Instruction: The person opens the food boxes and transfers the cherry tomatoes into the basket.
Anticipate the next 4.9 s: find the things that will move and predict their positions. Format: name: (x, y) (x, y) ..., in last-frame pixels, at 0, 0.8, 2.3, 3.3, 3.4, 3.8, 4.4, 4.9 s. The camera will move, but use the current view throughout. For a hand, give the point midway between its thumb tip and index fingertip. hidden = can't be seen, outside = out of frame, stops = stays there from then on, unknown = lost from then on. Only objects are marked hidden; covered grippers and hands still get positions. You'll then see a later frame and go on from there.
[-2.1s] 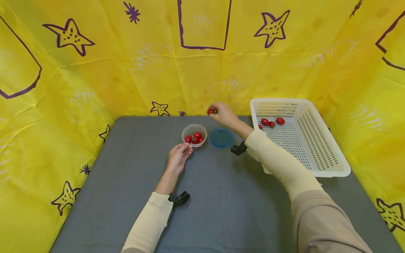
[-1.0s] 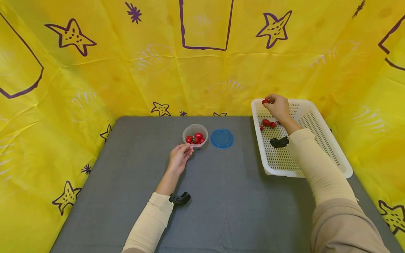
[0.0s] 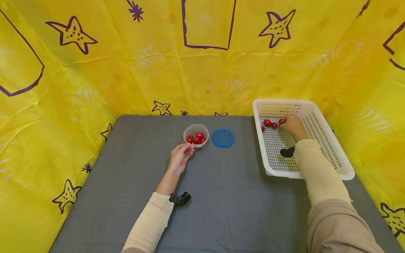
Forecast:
red cherry tomato: (190, 139) (190, 139) (190, 139) (189, 138) (188, 138) (192, 131) (213, 111) (246, 99)
right hand: (282, 125) (263, 103) (187, 138) (185, 140) (184, 139) (189, 132) (212, 113) (245, 101)

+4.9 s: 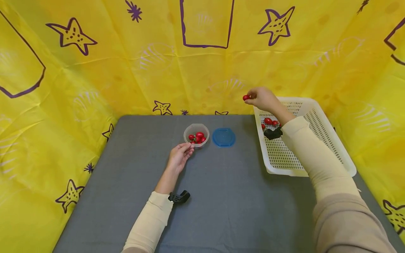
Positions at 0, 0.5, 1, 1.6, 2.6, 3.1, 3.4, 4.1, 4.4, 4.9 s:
red cherry tomato: (246, 98) (267, 112) (269, 125) (269, 129) stops
right hand: (245, 99) (267, 115) (272, 128) (270, 126) (223, 112) (202, 123) (195, 129) (193, 137) stops

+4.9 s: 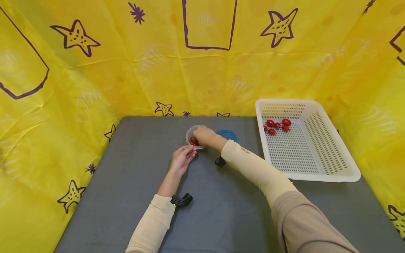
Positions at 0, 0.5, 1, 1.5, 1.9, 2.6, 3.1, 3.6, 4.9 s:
large red cherry tomato: hidden hidden (202, 130) (208, 125) (219, 115) (253, 103) (274, 111) (280, 125) (281, 134)
right hand: (195, 141) (197, 137) (198, 134) (204, 127) (215, 117) (249, 104) (271, 112) (279, 127) (260, 112)

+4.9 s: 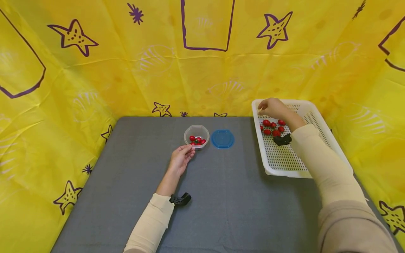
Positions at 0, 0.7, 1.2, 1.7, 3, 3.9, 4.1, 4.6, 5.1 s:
small red cherry tomato: (192, 138) (192, 138) (192, 138) (192, 138) (192, 135) (209, 119) (217, 113) (239, 106) (264, 110)
right hand: (257, 112) (218, 117) (201, 127) (191, 136) (189, 137) (205, 121) (214, 115) (236, 108) (262, 111)

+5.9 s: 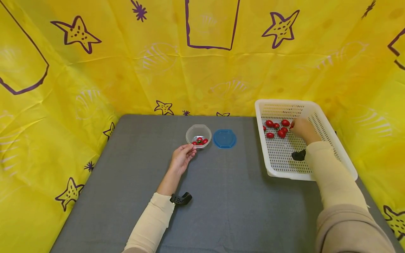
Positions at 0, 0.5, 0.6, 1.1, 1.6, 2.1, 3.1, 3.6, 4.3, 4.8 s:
cherry tomato with green stem: (199, 140) (199, 140) (199, 140) (199, 140) (199, 140) (199, 140) hidden hidden (200, 129) (218, 110)
right hand: (292, 129) (291, 125) (289, 123) (267, 109) (230, 116) (207, 126) (196, 141) (195, 140) (197, 131) (213, 112)

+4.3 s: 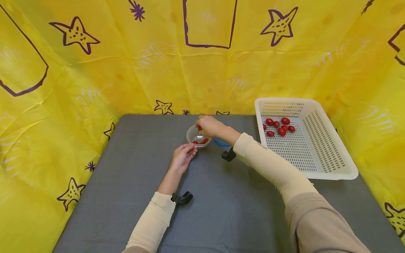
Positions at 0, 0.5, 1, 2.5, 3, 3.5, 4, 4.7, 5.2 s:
cherry tomato with green stem: (199, 128) (217, 109) (243, 101) hidden (299, 135) stops
right hand: (196, 131) (213, 111) (238, 103) (298, 133) (298, 128) (266, 106) (218, 118) (198, 134) (192, 141)

